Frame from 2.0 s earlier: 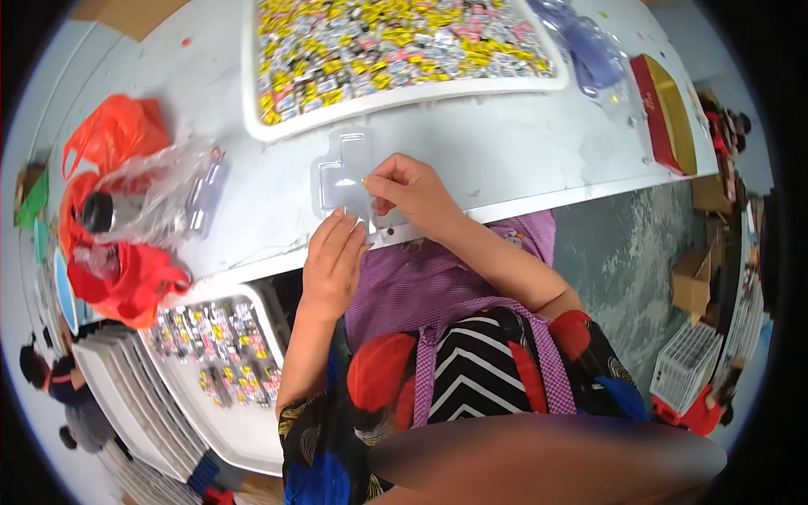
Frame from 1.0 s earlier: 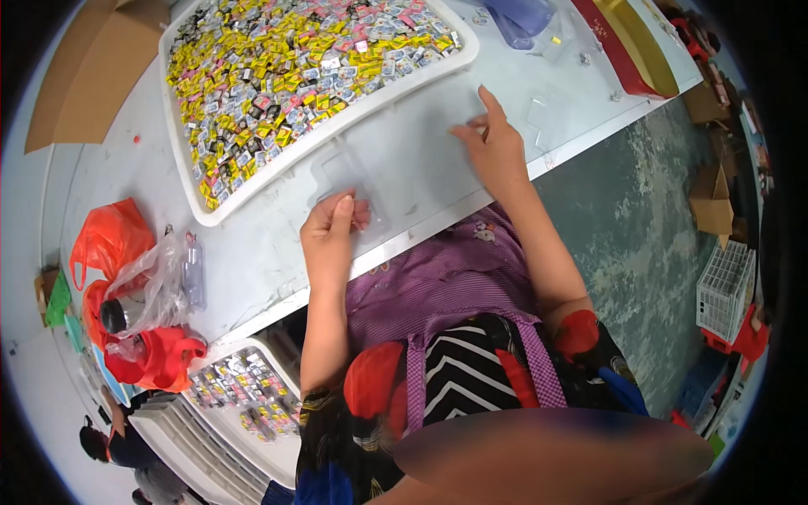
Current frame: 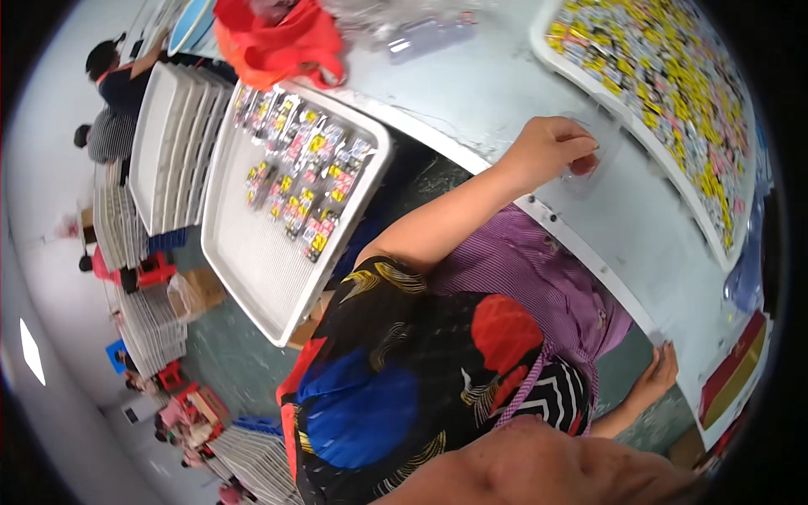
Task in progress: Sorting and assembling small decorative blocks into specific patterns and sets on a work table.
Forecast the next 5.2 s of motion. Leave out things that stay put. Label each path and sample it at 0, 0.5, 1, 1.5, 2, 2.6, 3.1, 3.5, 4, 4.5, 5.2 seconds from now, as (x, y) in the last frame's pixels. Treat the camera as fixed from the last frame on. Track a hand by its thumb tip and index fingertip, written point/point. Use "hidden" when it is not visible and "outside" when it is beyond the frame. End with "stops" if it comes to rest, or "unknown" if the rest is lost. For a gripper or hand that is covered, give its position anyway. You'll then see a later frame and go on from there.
clear plastic blister tray: (593, 151) (572, 137) (590, 163) (583, 191) (544, 149) (548, 185) (560, 168) (563, 167) (563, 160) stops
clear plastic blister shell: (662, 336) (637, 241) (641, 199) (661, 237) (677, 276) (677, 276) (683, 263) hidden hidden hidden hidden
left hand: (586, 144)/(587, 153) (572, 134)/(573, 144) (598, 174)/(590, 168) (582, 197)/(578, 180) (541, 148)/(541, 145) (528, 179)/(533, 161) (557, 146)/(580, 137) (561, 143)/(575, 132) (637, 108)/(642, 80) (651, 99)/(650, 89) (600, 96)/(603, 91)
right hand: (659, 352)/(667, 347) (638, 251)/(644, 240) (641, 207)/(653, 195) (602, 195)/(606, 182) (631, 196)/(661, 190) (555, 204)/(559, 195) (623, 258)/(645, 233) (657, 242)/(680, 221) (650, 133)/(659, 111) (659, 130)/(667, 114) (674, 137)/(677, 136)

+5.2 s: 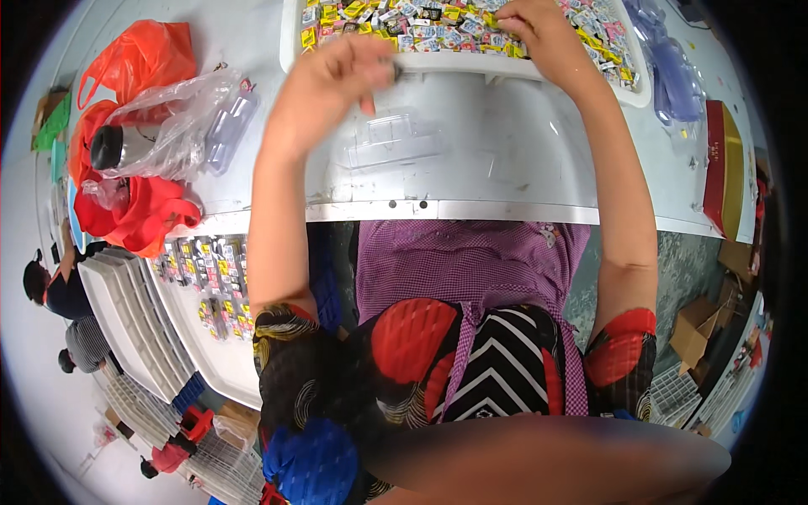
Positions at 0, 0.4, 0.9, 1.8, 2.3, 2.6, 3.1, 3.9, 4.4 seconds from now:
clear plastic blister tray: (393, 143) (393, 143) (412, 152) (404, 151) (405, 150) (400, 153) (398, 145) (398, 145) (444, 156)
black printed block: (395, 71) (412, 153) (414, 156) (466, 174) stops
white printed block: hidden (523, 39) (436, 149) (434, 156) stops
white printed block: hidden hidden hidden hidden (406, 145) (402, 154) (405, 152) (405, 152) (439, 146)
yellow printed block: hidden hidden hidden hidden hidden hidden (522, 20) (462, 129) (476, 143)
left hand: (383, 62)/(387, 51) (407, 140)/(414, 132) (412, 149)/(418, 141) (399, 133)/(405, 111) (416, 148)/(419, 121) (406, 150)/(410, 127) (353, 143)/(358, 119) (376, 151)/(376, 132) (430, 161)/(438, 135)
right hand: (499, 25)/(502, 21) (519, 39)/(515, 28) (434, 147)/(437, 139) (519, 58)/(519, 43) (500, 26)/(505, 21) (494, 23)/(500, 22) (518, 29)/(516, 21) (468, 128)/(462, 114) (485, 143)/(480, 129)

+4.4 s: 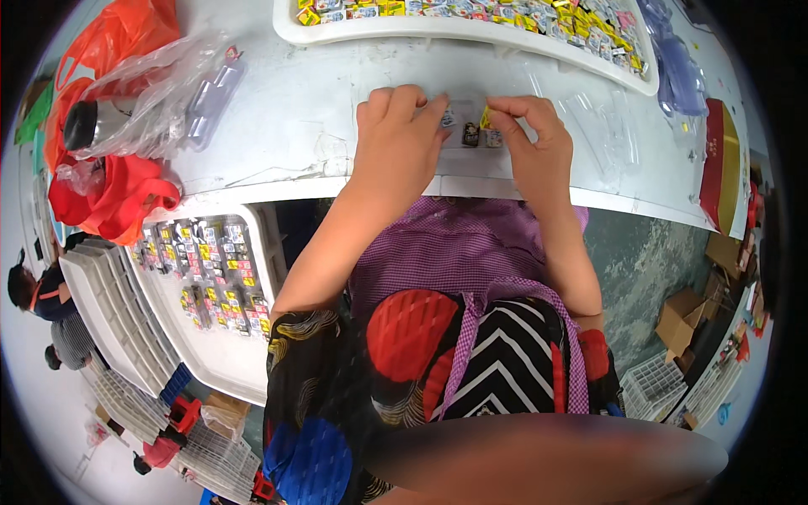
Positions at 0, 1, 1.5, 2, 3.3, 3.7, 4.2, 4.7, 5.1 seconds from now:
clear plastic blister tray: (452, 129) (446, 141) (436, 136) (459, 140) (459, 140) (459, 140) (456, 147) stops
white printed block: (447, 117) (467, 153) stops
yellow printed block: (486, 117) (469, 138) (445, 145) (453, 148) stops
black printed block: hidden hidden hidden hidden (547, 12) (531, 68) (482, 117) (436, 147) (436, 147)
black printed block: hidden hidden hidden hidden (414, 79) (430, 148) (424, 139) (419, 130) (396, 123)
left hand: (436, 134)/(446, 106) (422, 135)/(436, 123) (405, 122)/(421, 111) (529, 396)/(551, 372) (397, 68)/(404, 60) (424, 143)/(429, 137) (424, 145)/(436, 134) (410, 126)/(414, 108) (377, 118)/(382, 105)
right hand: (496, 118)/(491, 103) (473, 141)/(472, 132) (454, 143)/(454, 132) outside (542, 32)/(545, 24) (532, 81)/(531, 53) (489, 131)/(483, 105) (507, 79)/(507, 52) outside

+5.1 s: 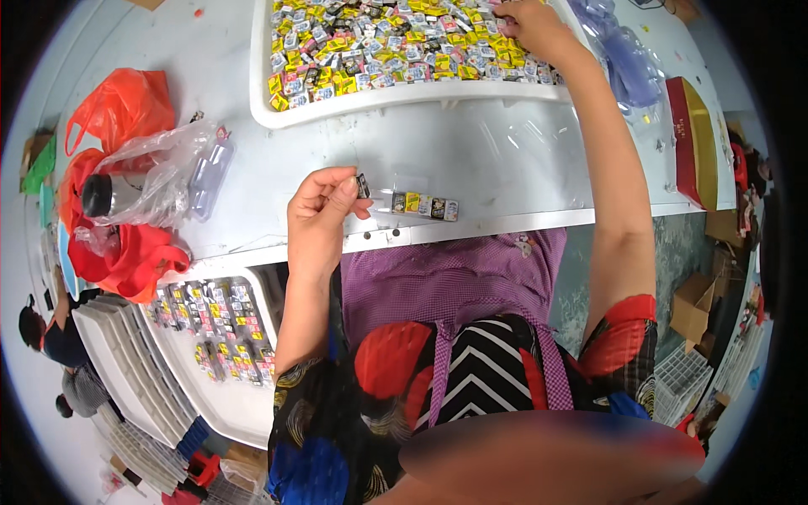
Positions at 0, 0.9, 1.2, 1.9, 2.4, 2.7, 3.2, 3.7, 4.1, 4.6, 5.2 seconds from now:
black printed block: (362, 186) (390, 200) stops
pink printed block: hidden (426, 145) (377, 187) (377, 204) (376, 199) stops
pink printed block: hidden (450, 145) (453, 149) (459, 157) (463, 153) (443, 173) (437, 179) (432, 185) stops
pink printed block: hidden hidden hidden hidden hidden hidden hidden hidden hidden (553, 44) (527, 84)
left hand: (345, 185)/(348, 172) (382, 199)/(381, 186) (375, 189)/(378, 165) (375, 200)/(378, 192) (378, 213)/(380, 197) (374, 211)/(377, 198) (372, 212)/(378, 195) (374, 234)/(374, 197) (412, 148)/(418, 112) (450, 59)/(451, 51) (471, 55)/(467, 45)
right hand: (501, 25)/(486, 12) (435, 157)/(426, 134) (399, 189)/(377, 173) (457, 166)/(454, 148) (466, 159)/(466, 142) (447, 178)/(448, 169) (434, 184)/(435, 176) (448, 174)/(451, 151) (552, 31)/(556, 20) (552, 40)/(557, 36) (541, 84)/(535, 87)

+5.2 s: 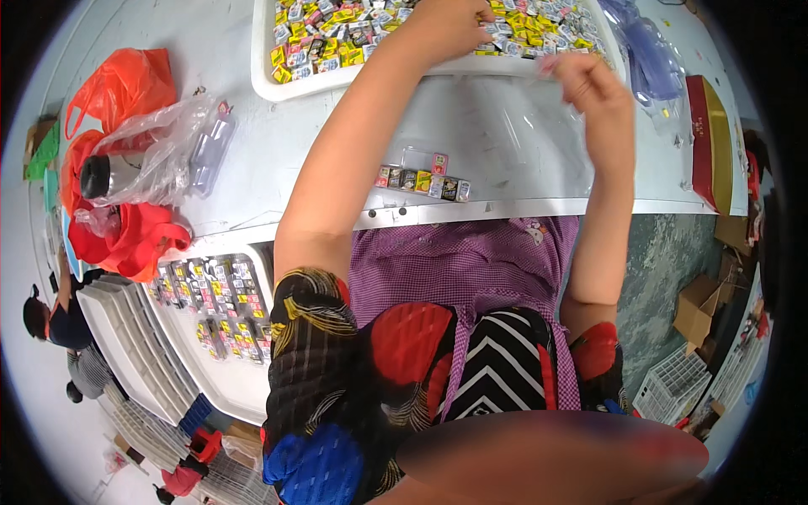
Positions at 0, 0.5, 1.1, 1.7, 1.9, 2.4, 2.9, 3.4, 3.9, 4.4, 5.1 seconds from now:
clear plastic blister tray: (424, 177) (424, 177) (424, 177) (424, 177) (424, 177) (415, 177) (406, 177) (404, 182) (411, 176) (410, 172) (301, 153)
white printed block: (463, 191) (463, 191) (463, 191) (463, 191) (463, 191) hidden hidden hidden hidden hidden (326, 122)
pink printed block: (547, 64) (430, 161) (429, 161) (429, 161) (429, 161) hidden hidden hidden hidden hidden hidden
pink printed block: hidden (466, 31) (387, 138) (355, 143) (348, 149) (346, 145) stops
yellow printed block: hidden hidden hidden hidden (531, 15) (420, 162) (413, 160) (406, 158) (414, 153) (412, 149) (280, 159)
left hand: (488, 32)/(483, 22) (463, 47)/(461, 34) (389, 145)/(388, 131) (350, 144)/(349, 132) (346, 150)/(345, 139) (370, 168)/(363, 137) (386, 198)/(386, 176) (379, 203)/(381, 177) (387, 203)/(387, 176) (387, 167)/(387, 146) (269, 182)/(272, 182)
right hand: (562, 66)/(554, 68) (439, 163)/(440, 160) (525, 90)/(526, 81) (496, 9)/(503, 1) (507, 14)/outside (419, 175)/(409, 150) (412, 188)/(409, 157) (401, 225)/(404, 165) (409, 227)/(411, 163) (409, 230)/(411, 156) (480, 175)/(491, 134)

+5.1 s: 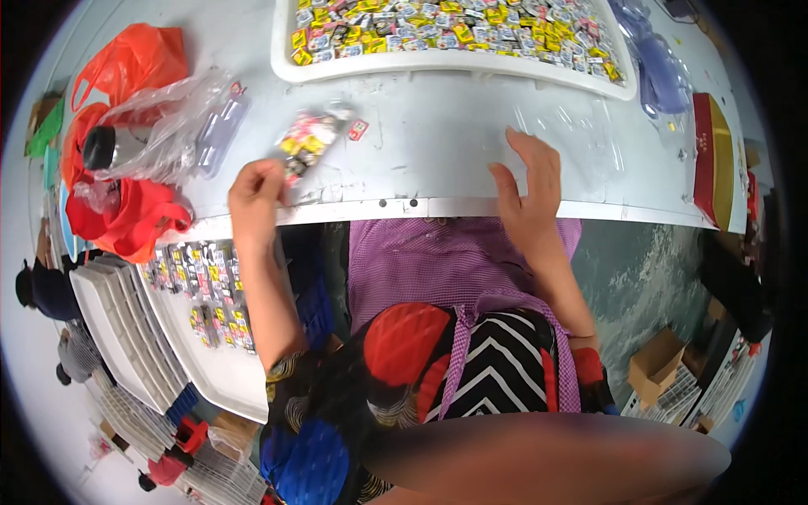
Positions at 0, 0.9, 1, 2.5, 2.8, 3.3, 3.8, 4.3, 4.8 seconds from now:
clear plastic blister tray: (312, 141) (285, 141) stops
second clear plastic blister tray: hidden hidden hidden (461, 164) (450, 166) (443, 160) (459, 149) stops
white printed block: (338, 112) (298, 111) stops
yellow printed block: (290, 145) (269, 150) stops
white and blue printed block: hidden hidden hidden hidden (454, 136) (465, 136) (477, 135) (484, 135) (484, 135)
left hand: (278, 168)/(279, 168) (434, 35)/(430, 18) (433, 31)/(427, 15) (462, 136)/(480, 125) (448, 142)/(462, 132) (443, 140)/(457, 140) (454, 141)/(478, 137) (468, 40)/(467, 22) (446, 11)/(447, 3)
right hand: (490, 172)/(504, 133) (513, 99)/(522, 70) (538, 70)/(547, 45) (483, 131)/(479, 118) (472, 133)/(471, 123) (460, 137)/(465, 131) (565, 98)/(570, 76) (547, 36)/(544, 25) (580, 39)/(578, 39)

